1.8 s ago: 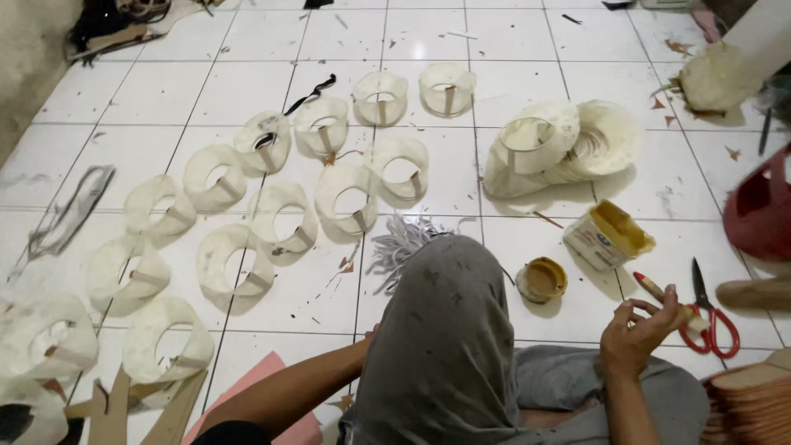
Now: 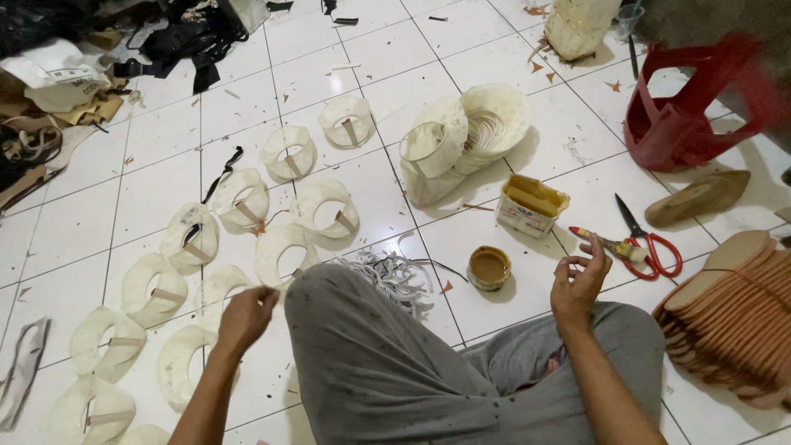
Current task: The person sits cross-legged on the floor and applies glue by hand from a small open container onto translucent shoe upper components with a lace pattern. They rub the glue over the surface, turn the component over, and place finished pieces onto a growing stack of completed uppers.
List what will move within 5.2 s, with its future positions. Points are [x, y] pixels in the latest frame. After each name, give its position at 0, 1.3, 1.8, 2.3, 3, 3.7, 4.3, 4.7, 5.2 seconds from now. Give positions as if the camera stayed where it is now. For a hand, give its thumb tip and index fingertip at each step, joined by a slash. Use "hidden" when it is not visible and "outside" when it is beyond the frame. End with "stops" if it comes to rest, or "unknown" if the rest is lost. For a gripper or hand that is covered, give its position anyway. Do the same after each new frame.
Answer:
translucent lace shoe upper: [435, 136] [407, 242] [411, 215] [416, 211] [423, 223] [422, 236] [398, 229] [420, 287] [405, 300]
left hand: [276, 294]/[273, 296] [435, 253]/[435, 233] [419, 246]/[424, 242] [429, 250]/[440, 243] [425, 244]/[436, 244] [405, 235]/[418, 232] [411, 236]/[419, 237] [416, 246]/[418, 239] [398, 234]/[405, 244]
right hand: [563, 261]/[593, 234] [528, 266]/[533, 237] [504, 284]/[488, 271] [486, 257]/[459, 231] [485, 263]/[447, 249] [477, 261]/[445, 264] [508, 284]/[494, 282] [468, 254]/[434, 234] [461, 272]/[430, 265]

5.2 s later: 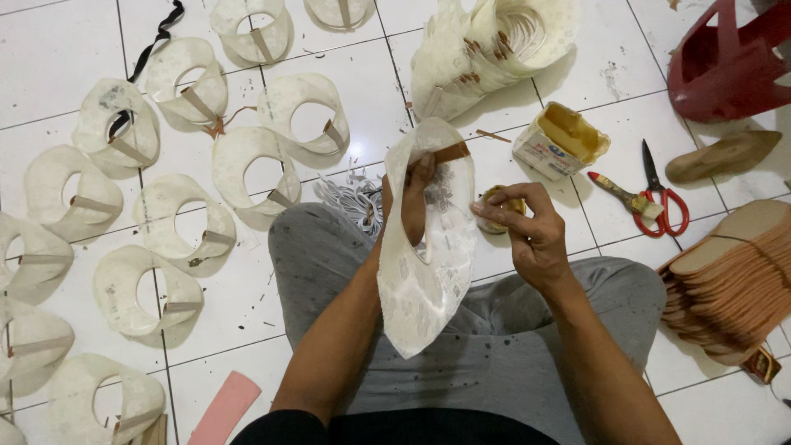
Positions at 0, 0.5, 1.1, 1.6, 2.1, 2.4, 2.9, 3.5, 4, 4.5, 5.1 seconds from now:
translucent lace shoe upper: [426, 241] [430, 237] [441, 189] [425, 201] [423, 202] [423, 203] [412, 199] [415, 188] [423, 194] [423, 193] [418, 197]
left hand: [431, 162]/[434, 173] [418, 162]/[424, 156] [465, 188]/[468, 181] [459, 186]/[470, 188] [460, 182]/[475, 177] [461, 180]/[475, 174] [441, 169]/[456, 158] [447, 180]/[443, 189] [449, 182]/[455, 203] [451, 180]/[463, 194] [446, 182]/[458, 179]
right hand: [509, 220]/[479, 211] [497, 237]/[470, 222] [512, 196]/[506, 167] [540, 223]/[513, 213] [523, 201]/[488, 171] [527, 204]/[495, 171] [514, 205]/[484, 178] [516, 208]/[500, 186] [535, 210]/[520, 196] [569, 185]/[503, 187] [512, 205]/[518, 174]

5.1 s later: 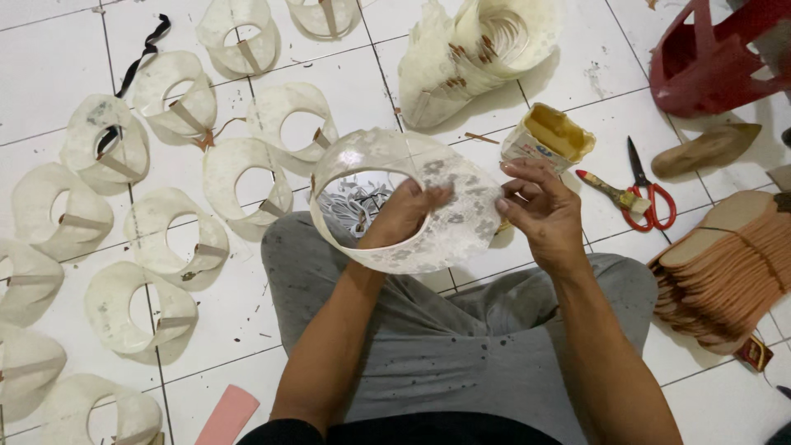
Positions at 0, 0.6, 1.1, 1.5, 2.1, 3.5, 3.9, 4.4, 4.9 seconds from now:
translucent lace shoe upper: [410, 201] [401, 197] [396, 195] [391, 196] [394, 200] [400, 204] [394, 200] [390, 202] [384, 200]
left hand: [438, 185]/[449, 182] [442, 188]/[458, 187] [438, 182]/[458, 168] [433, 177]/[455, 161] [431, 182]/[439, 159] [434, 181]/[449, 155] [429, 178]/[442, 148] [410, 163]/[424, 162] [436, 171]/[446, 172]
right hand: [502, 206]/[506, 175] [531, 188]/[495, 175] [533, 194]/[496, 172] [527, 197]/[492, 163] [517, 230]/[500, 216] [542, 192]/[497, 167] [526, 205]/[492, 174] [517, 208]/[491, 198] [497, 211]/[506, 221]

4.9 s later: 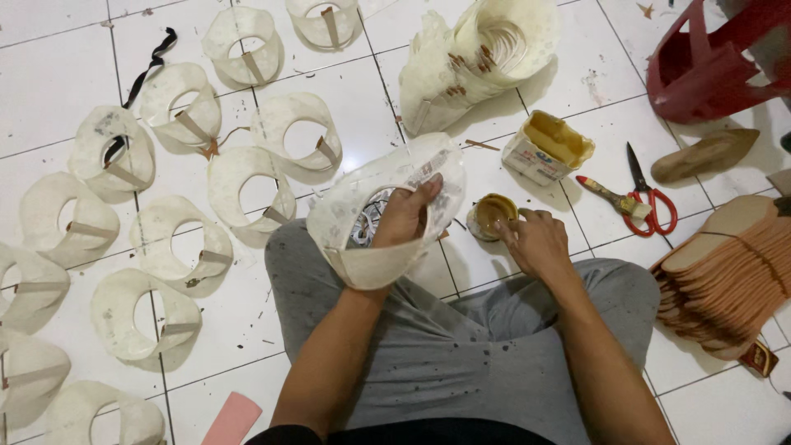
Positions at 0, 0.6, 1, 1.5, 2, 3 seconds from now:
translucent lace shoe upper: [386, 208] [401, 210] [397, 208] [407, 205] [419, 204] [418, 204]
left hand: [437, 179]/[447, 180] [445, 186]/[455, 179] [437, 184]/[445, 174] [446, 190]/[447, 185] [456, 194]/[452, 193] [434, 177]/[434, 187]
right hand: [498, 218]/[507, 228] [548, 183]/[476, 181] [539, 212]/[472, 204] [488, 222]/[497, 217] [551, 193]/[488, 184] [517, 259]/[470, 225]

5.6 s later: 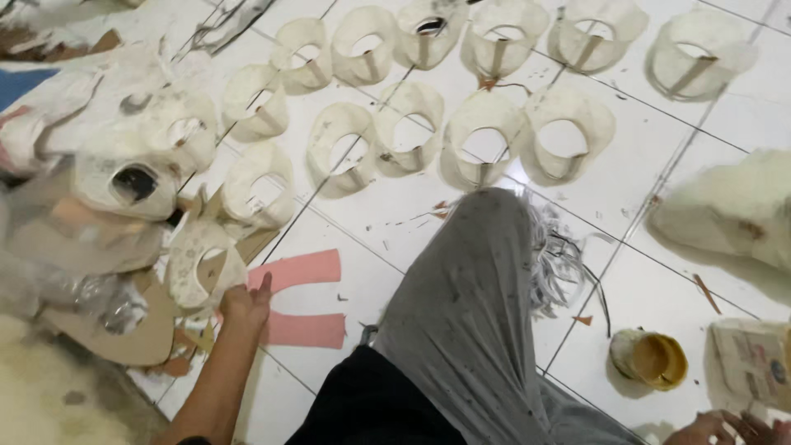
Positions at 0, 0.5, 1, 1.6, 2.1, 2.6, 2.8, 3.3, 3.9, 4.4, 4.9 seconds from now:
translucent lace shoe upper: hidden hidden outside [785, 224] outside outside [712, 342] [688, 283] [693, 305] [699, 295] [675, 288]
stack of nested lace shoe uppers: [729, 213] [729, 213] [756, 203] [684, 201] [712, 212] stops
left hand: [239, 272]/[245, 264] [621, 263]/[645, 256] outside [706, 254]/[701, 229] outside [672, 339]/[669, 341] [652, 351]/[683, 333] [662, 312]/[681, 308] [659, 322]/[668, 331] [667, 301]/[664, 316] [664, 288]/[665, 303]
right hand: [726, 412]/outside [698, 407]/[769, 408] [718, 412]/outside [719, 418]/outside outside outside outside [644, 387]/[653, 380] outside/[737, 352] outside/[714, 378] outside/[705, 380]

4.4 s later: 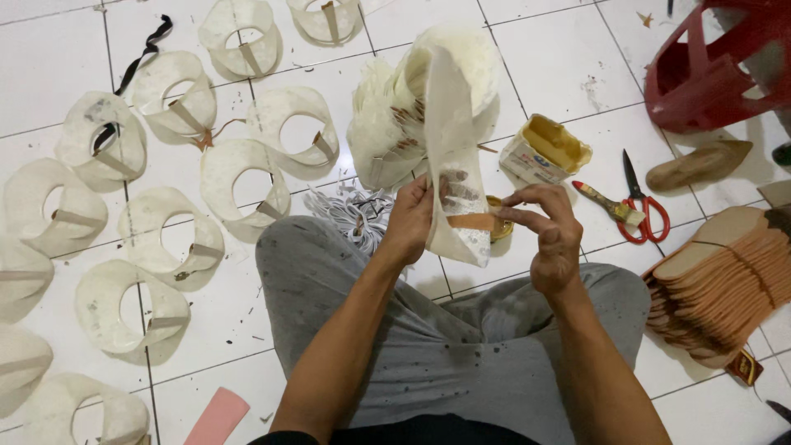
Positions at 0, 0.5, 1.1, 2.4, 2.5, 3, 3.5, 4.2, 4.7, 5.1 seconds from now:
translucent lace shoe upper: [455, 158] [442, 167] [441, 182] [448, 200] [455, 193] [413, 218] [436, 247] [413, 231] [417, 222] [420, 235]
left hand: [445, 179]/[455, 189] [437, 173]/[448, 180] [442, 186]/[446, 166] [445, 180]/[437, 159] [432, 173]/[426, 156] [416, 170]/[416, 155] [449, 199]/[435, 172] [408, 177]/[401, 155] [412, 175]/[401, 155] [445, 218]/[454, 216]
right hand: [552, 227]/[495, 206] [530, 230]/[492, 212] [491, 220]/[501, 224] [531, 221]/[483, 207] [534, 239]/[485, 231] [484, 220]/[493, 222] [527, 217]/[470, 199] [521, 264]/[470, 242] [504, 257]/[485, 224] [491, 215]/[499, 191]

